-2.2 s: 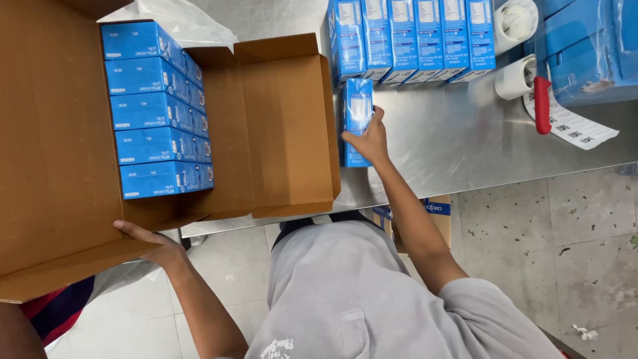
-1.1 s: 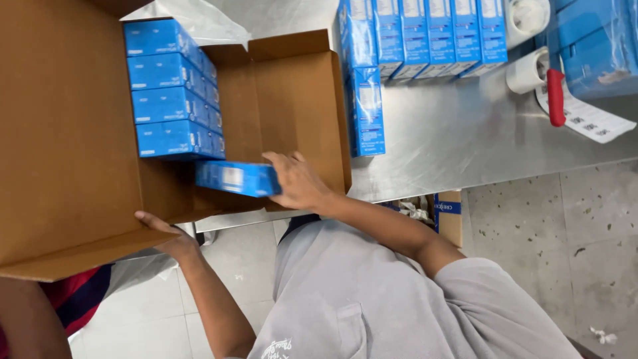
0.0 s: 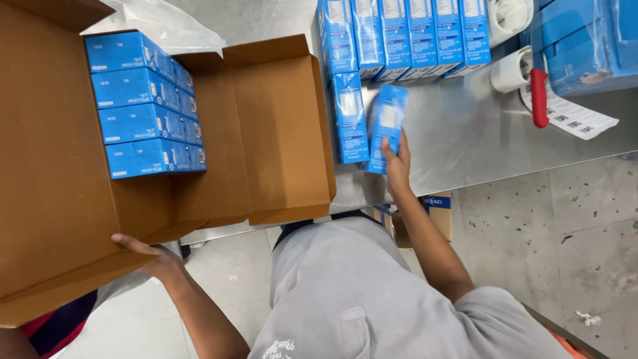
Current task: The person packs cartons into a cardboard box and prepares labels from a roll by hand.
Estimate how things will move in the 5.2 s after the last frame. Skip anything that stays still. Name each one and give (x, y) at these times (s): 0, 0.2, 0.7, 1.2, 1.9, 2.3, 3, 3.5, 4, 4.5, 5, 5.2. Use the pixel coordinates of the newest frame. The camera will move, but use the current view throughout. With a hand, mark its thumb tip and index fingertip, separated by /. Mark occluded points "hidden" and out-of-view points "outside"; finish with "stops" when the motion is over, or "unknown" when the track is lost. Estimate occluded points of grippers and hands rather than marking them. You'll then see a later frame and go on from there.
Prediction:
blue carton: (386, 129) (376, 118) (375, 107) stops
blue carton: (155, 159) (155, 159) (155, 159) (178, 155) (413, 170) (422, 146) (402, 106) stops
blue carton: (149, 124) (149, 124) (149, 124) (149, 124) (149, 124) (149, 124) (149, 124) (134, 121) (247, 169) (436, 166) (442, 124) (426, 113)
open brown cardboard box: (164, 155) (162, 157) (151, 152) (157, 145) (162, 149) (163, 150) (163, 153) (140, 158) (157, 141) (158, 153) stops
left hand: (119, 238)/(100, 229) (120, 240)/(101, 230) (115, 236)/(104, 225) (116, 227)/(103, 219) (119, 235)/(107, 219) (125, 235)/(106, 223) (127, 236)/(109, 226) (115, 235)/(102, 223) (119, 228)/(102, 220) (116, 234)/(88, 231) (109, 235)/(83, 232) (106, 235)/(82, 233)
right hand: (383, 139)/(394, 124) (377, 126)/(385, 109) (226, 154)/(217, 117) (201, 165)/(181, 141) (446, 160)/(454, 144) (428, 148)/(444, 144) (403, 105)/(413, 89) (146, 164)/(115, 119) (284, 193)/(282, 165) (460, 170)/(468, 154) (439, 134)/(453, 121) (434, 118)/(437, 105)

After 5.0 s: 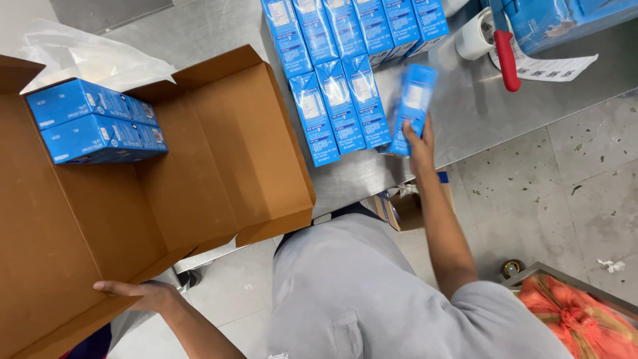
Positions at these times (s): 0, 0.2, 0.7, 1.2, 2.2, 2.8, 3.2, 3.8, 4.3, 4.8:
blue carton: (314, 120) (314, 120) (314, 120) (314, 120) (314, 120) (314, 120) (314, 120) (304, 115) (301, 125) (301, 125)
blue carton: (412, 110) (393, 101) (385, 100) stops
blue carton: (103, 139) (103, 139) (103, 139) (91, 153) (442, 148) (415, 100) (410, 92) stops
blue carton: (88, 104) (88, 104) (88, 104) (88, 104) (88, 104) (88, 104) (88, 104) (88, 104) (79, 98) (120, 138)
open brown cardboard box: (135, 194) (134, 194) (126, 194) (117, 188) (122, 192) (124, 192) (124, 190) (120, 191) (110, 175) (89, 191)
left hand: (103, 286)/(81, 287) (101, 287)/(81, 288) (106, 287)/(90, 281) (104, 280)/(91, 273) (96, 290)/(72, 290) (96, 289)/(73, 293) (100, 285)/(77, 288) (103, 287)/(88, 282) outside (91, 276)/(76, 270)
right hand: (409, 121)/(422, 104) (400, 106)/(402, 92) (269, 123)/(271, 104) (118, 168)/(87, 141) (477, 147)/(492, 132) (430, 94)/(434, 83) (392, 96)/(399, 71) (296, 147)/(283, 112) (94, 133)/(71, 84) (133, 155)/(114, 138)

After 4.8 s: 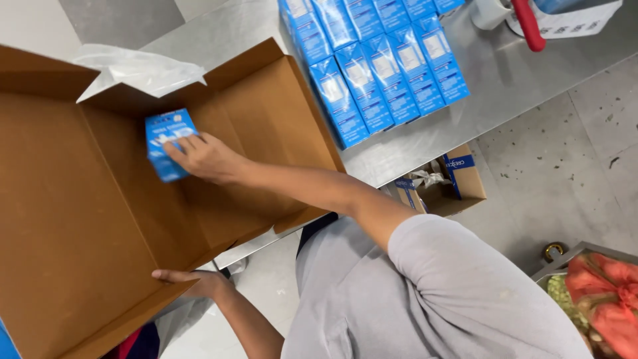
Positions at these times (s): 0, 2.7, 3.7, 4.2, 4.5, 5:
blue carton: (171, 144) (472, 50) stops
open brown cardboard box: (150, 194) (151, 191) (172, 186) stops
red-handled knife: (525, 18) (505, 1) (482, 31) stops
roll of white QR labels: (491, 11) (491, 11) (491, 11) (525, 2) (486, 92) (401, 72)
left hand: (159, 273)/(143, 271) (191, 271)/(170, 274) (253, 184)/(222, 216) (339, 134)/(329, 129) (476, 127)/(436, 49) (386, 173)/(387, 164)
right hand: (186, 155)/(169, 140) (500, 34)/(492, 38) (529, 48)/(546, 27) (510, 28)/(521, 17) (509, 78)/(499, 72) (430, 36)/(402, 44)

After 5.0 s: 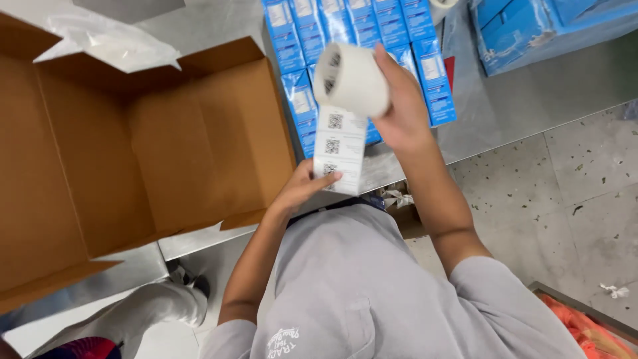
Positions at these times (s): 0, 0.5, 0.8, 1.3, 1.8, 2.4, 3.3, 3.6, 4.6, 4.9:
roll of white QR labels: (351, 79) (248, 148) (243, 149) (243, 149) (252, 148) (231, 195) stops
white QR code sticker: hidden hidden hidden hidden hidden hidden hidden hidden (312, 134) (332, 114)
left hand: (340, 176)/(344, 169) (284, 176)/(287, 160) (266, 153)/(263, 136) (214, 160)/(221, 130) (272, 171)/(250, 137) (287, 148)/(260, 121) (294, 148)/(294, 141) (293, 156)/(293, 146) (303, 157)/(303, 144) (266, 148)/(255, 131)
right hand: (385, 50)/(360, 53) (251, 132)/(251, 138) (345, 126)/(306, 131) (327, 138)/(326, 128) (324, 121)/(322, 102) (298, 89)/(293, 82) (305, 142)/(300, 134) (313, 146)/(303, 140) (317, 142)/(318, 137) (349, 103)/(346, 110)

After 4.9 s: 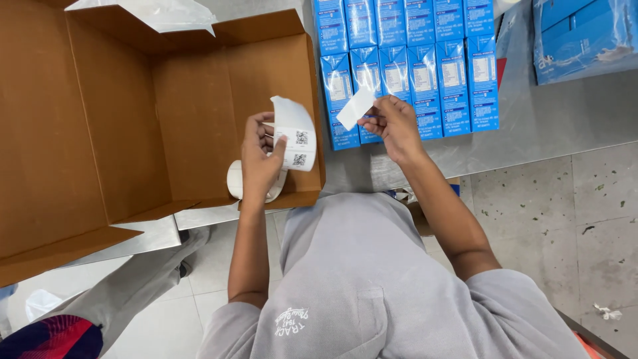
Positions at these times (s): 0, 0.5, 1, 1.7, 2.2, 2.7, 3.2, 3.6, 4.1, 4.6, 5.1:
white QR code sticker: (356, 108) (339, 112) (341, 115) (334, 114) stops
white QR code sticker: hidden hidden hidden hidden hidden hidden (324, 136) (372, 91) (364, 102) (365, 103) (368, 109)
left hand: (285, 136)/(276, 116) (279, 143)/(266, 122) (278, 143)/(266, 123) (294, 143)/(289, 136) (303, 147)/(297, 126) (306, 149)/(309, 137) (306, 149)/(305, 135) (284, 140)/(276, 128) stops
right hand: (377, 100)/(372, 106) (353, 122)/(358, 122) (354, 128)/(346, 115) (316, 154)/(320, 142) (310, 145)/(309, 131) (319, 147)/(315, 140) (334, 135)/(329, 133) (389, 89)/(387, 94) (377, 111)/(381, 113) (378, 101)/(379, 104) (388, 142)/(388, 136)

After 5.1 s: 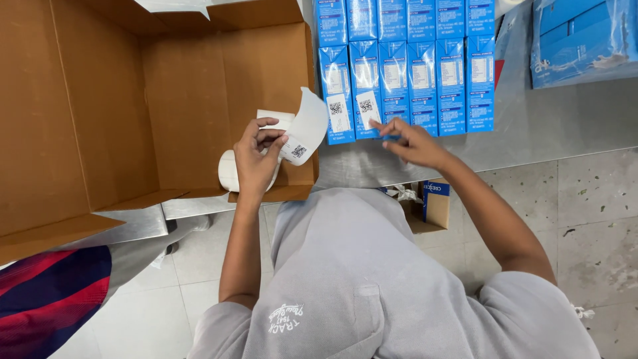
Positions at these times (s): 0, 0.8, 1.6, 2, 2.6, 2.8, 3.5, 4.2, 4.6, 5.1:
white QR code sticker: hidden hidden hidden (315, 147) (395, 99) (393, 102) (392, 103) (390, 112) stops
left hand: (285, 137)/(277, 123) (300, 140)/(293, 134) (303, 147)/(306, 136) (307, 150)/(310, 140) (277, 136)/(275, 128) (277, 137)/(276, 128) (279, 135)/(279, 126) (291, 136)/(288, 127) (300, 139)/(303, 128) (309, 149)/(311, 140)
right hand: (386, 143)/(386, 138) (308, 148)/(314, 117) (312, 141)/(311, 135) (319, 141)/(321, 137) (415, 95)/(413, 98) (408, 104)/(410, 107) (406, 105)/(407, 108) (374, 153)/(373, 147) (313, 147)/(316, 133) (317, 145)/(316, 136)

